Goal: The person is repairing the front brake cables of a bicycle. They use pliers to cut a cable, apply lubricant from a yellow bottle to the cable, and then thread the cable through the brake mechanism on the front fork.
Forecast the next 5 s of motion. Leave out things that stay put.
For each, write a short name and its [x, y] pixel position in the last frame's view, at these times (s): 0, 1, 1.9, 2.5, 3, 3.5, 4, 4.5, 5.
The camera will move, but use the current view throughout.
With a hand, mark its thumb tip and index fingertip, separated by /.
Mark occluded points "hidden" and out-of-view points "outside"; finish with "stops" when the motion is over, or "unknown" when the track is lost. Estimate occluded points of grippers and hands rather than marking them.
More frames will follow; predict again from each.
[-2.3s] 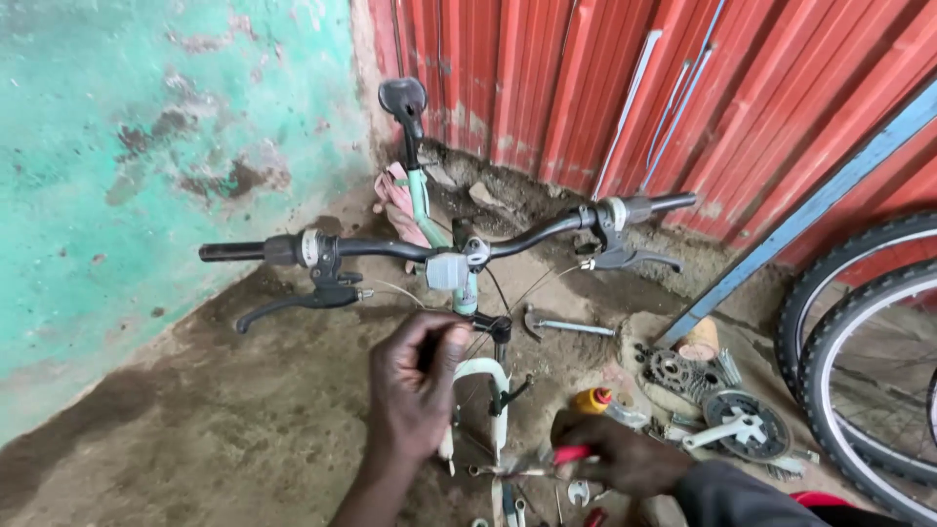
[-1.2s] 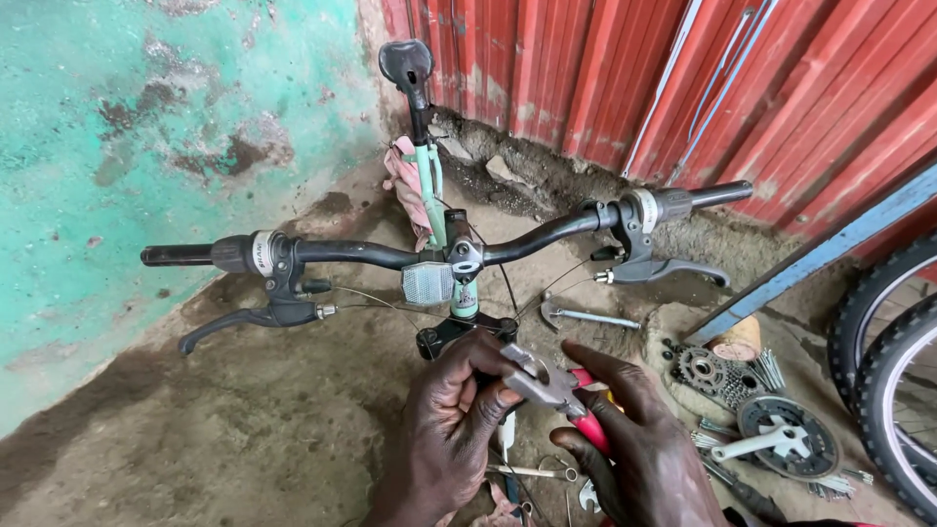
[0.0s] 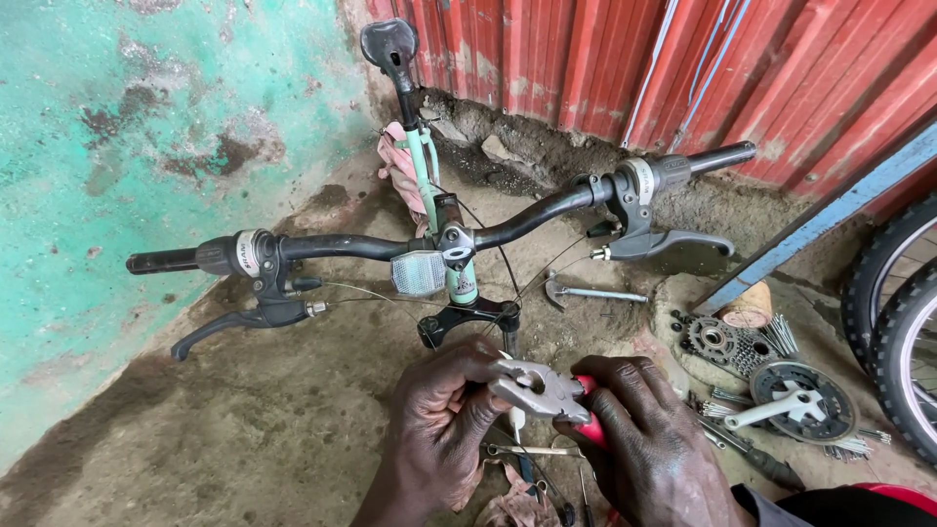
red-handled pliers: [564, 400] [548, 393] [552, 394] [556, 395] [532, 389] [539, 384] [564, 392] [552, 382] [565, 399]
black brake cable housing: [505, 436] [514, 476] [516, 474] [522, 479] [513, 476] [521, 478] [540, 492] [531, 484] [521, 486]
left hand: [517, 392]/[517, 394] [512, 366]/[507, 385] [512, 366]/[518, 379] [515, 369]/[521, 379] [498, 358]/[500, 370] [499, 364]/[504, 370] [530, 375]/[530, 381] [523, 382]/[525, 389] [501, 415]/[510, 416]
right hand: [578, 436]/[575, 394] [548, 441]/[543, 415] [544, 433]/[556, 424] [550, 427]/[557, 426] [555, 427]/[541, 415] [539, 413]/[546, 385] [533, 413]/[535, 416] [523, 403]/[529, 420] [543, 422]/[551, 444]

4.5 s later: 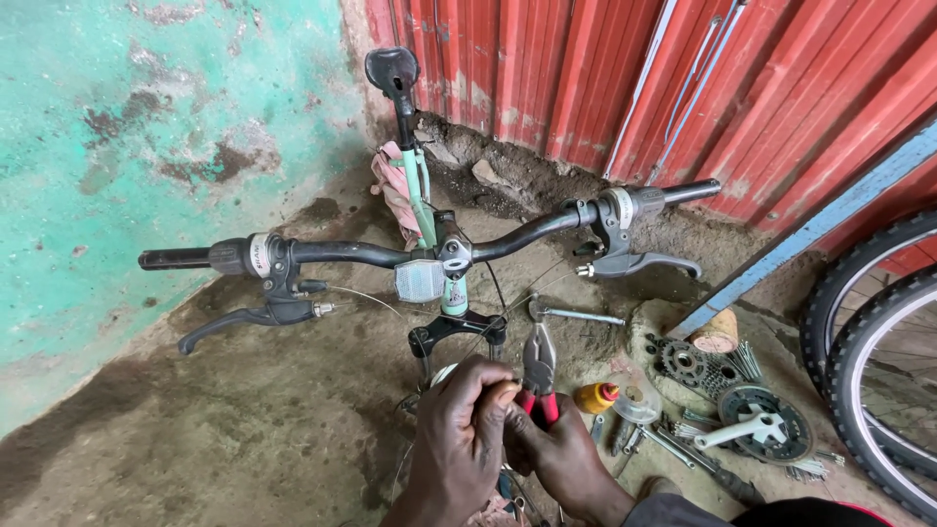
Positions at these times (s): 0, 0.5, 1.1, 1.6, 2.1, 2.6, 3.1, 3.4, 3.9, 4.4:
red-handled pliers: [539, 388] [552, 405] [514, 521] outside stops
black brake cable housing: [517, 483] [509, 481] [512, 483] [506, 465] [436, 382] [456, 360] [459, 373] [486, 402] [522, 404] [496, 378]
left hand: [513, 386]/[514, 394] [492, 414]/[500, 417] [499, 407]/[504, 404] [479, 389]/[493, 385] [394, 362]/[450, 342] [404, 344]/[426, 326] [392, 337]/[409, 326] [441, 365]/[457, 354] [491, 384]/[510, 380] [508, 389]/[522, 392]
right hand: [509, 413]/[514, 429] [528, 433]/[534, 455] [543, 526]/[551, 519] [488, 499]/[489, 435] [509, 439]/[514, 465] [584, 377]/[576, 363] [599, 365]/[592, 347] [613, 348]/[606, 337] [607, 342]/[604, 331] [595, 415]/[584, 425]

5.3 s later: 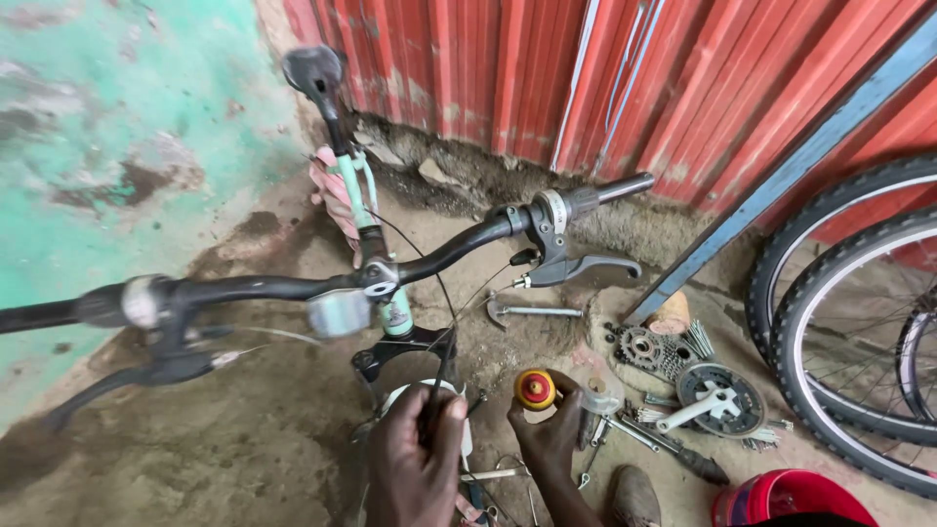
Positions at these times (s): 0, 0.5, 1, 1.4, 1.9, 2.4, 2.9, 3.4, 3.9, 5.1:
black brake cable housing: [436, 388] [439, 415] outside outside outside outside outside outside outside outside
yellow lubricant bottle with red cap: [534, 391] [504, 498] [420, 500] [400, 504] outside outside [410, 506] [401, 505] [404, 508] [405, 513]
left hand: [460, 406]/[470, 418] [468, 445]/[478, 441] [386, 421]/[421, 439] [366, 419]/[399, 423] [326, 423]/[368, 429] [374, 423]/[392, 449] [387, 438]/[407, 430] [371, 432]/[404, 434] stops
right hand: [517, 405]/[555, 378] [506, 469]/[518, 399] [465, 498]/[477, 444] outside [477, 517]/[463, 502] [485, 469]/[478, 419] [483, 469]/[473, 464] [498, 452]/[490, 440] [490, 478]/[487, 469] [490, 488]/[484, 469]

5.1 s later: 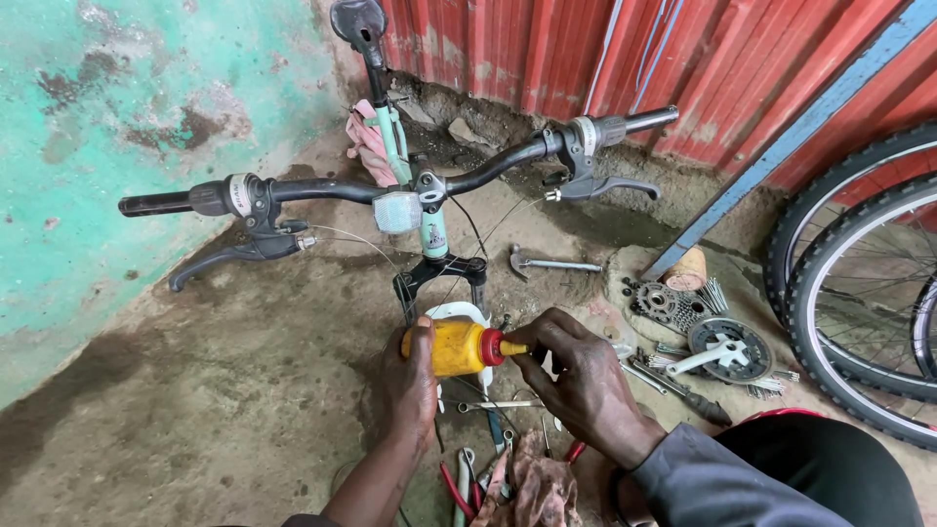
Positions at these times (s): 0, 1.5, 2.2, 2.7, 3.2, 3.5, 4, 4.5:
black brake cable housing: [439, 432] [445, 419] [463, 421] [473, 327] [438, 304] [488, 303] [545, 285] [526, 395]
yellow lubricant bottle with red cap: [457, 348] [465, 346] [471, 345] [576, 302] [540, 328] [559, 312] [575, 315] [575, 342]
left hand: [422, 325]/[435, 334] [427, 322]/[440, 331] [425, 323]/[454, 325] [474, 339]/[503, 341] [432, 304]/[463, 289] [465, 335]/[485, 337] [521, 348]/[518, 339] [494, 323]/[499, 341]
right hand: [519, 363]/[514, 347] [516, 357]/[530, 363] [496, 405]/[517, 317] [574, 315]/[569, 293] [557, 324]/[520, 315] [576, 304]/[531, 300] [608, 296]/[546, 295] [605, 336]/[530, 317]

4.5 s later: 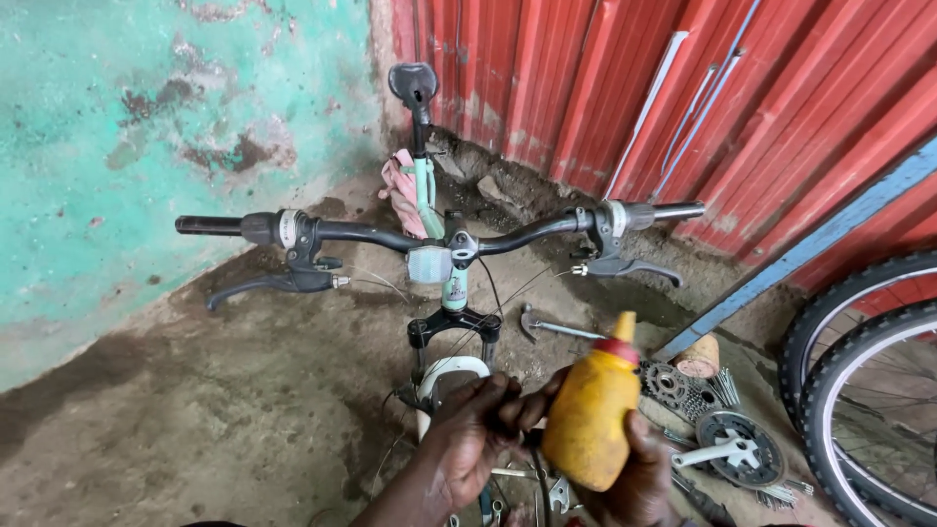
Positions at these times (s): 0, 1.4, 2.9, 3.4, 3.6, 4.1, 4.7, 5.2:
black brake cable housing: [536, 461] [543, 452] [593, 329] [606, 326] [607, 329] stops
yellow lubricant bottle with red cap: [594, 413] [624, 357] [696, 185] [718, 194] [718, 197] [719, 196] [733, 190] [748, 188]
left hand: [509, 379]/[512, 399] [513, 359]/[525, 385] [591, 344]/[601, 372] [608, 350]/[623, 367] stops
right hand: [627, 412]/[549, 380] [639, 364]/[597, 318] [755, 140]/[699, 127] [768, 164]/[711, 142] [768, 172]/[714, 148] [765, 172]/[716, 156] [773, 175]/[722, 158] [809, 173]/[755, 147]

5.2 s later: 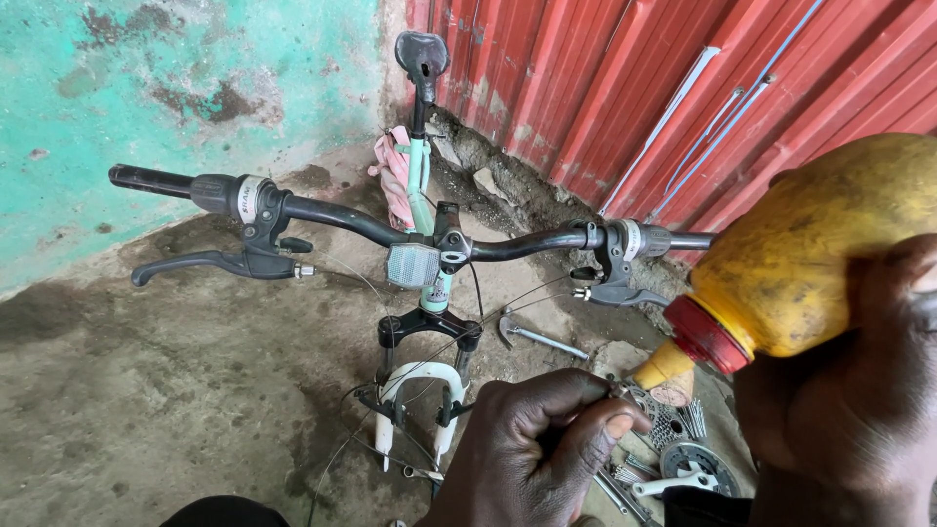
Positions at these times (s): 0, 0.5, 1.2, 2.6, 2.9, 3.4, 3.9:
yellow lubricant bottle with red cap: [813, 252] [806, 262] [808, 261] [804, 260] [802, 262] [805, 259] [795, 262]
left hand: [620, 421]/[634, 437] [628, 438]/[620, 452] [629, 442]/[638, 439] [629, 446]/[638, 440] [629, 448]/[640, 441] [629, 446]/[635, 447] [620, 451]/[628, 448]
right hand: [911, 254]/[822, 201] [890, 265]/[811, 205] [897, 265]/[828, 202] [897, 254]/[809, 204] [889, 268]/[814, 206] [891, 257]/[828, 210] [882, 260]/[802, 207]

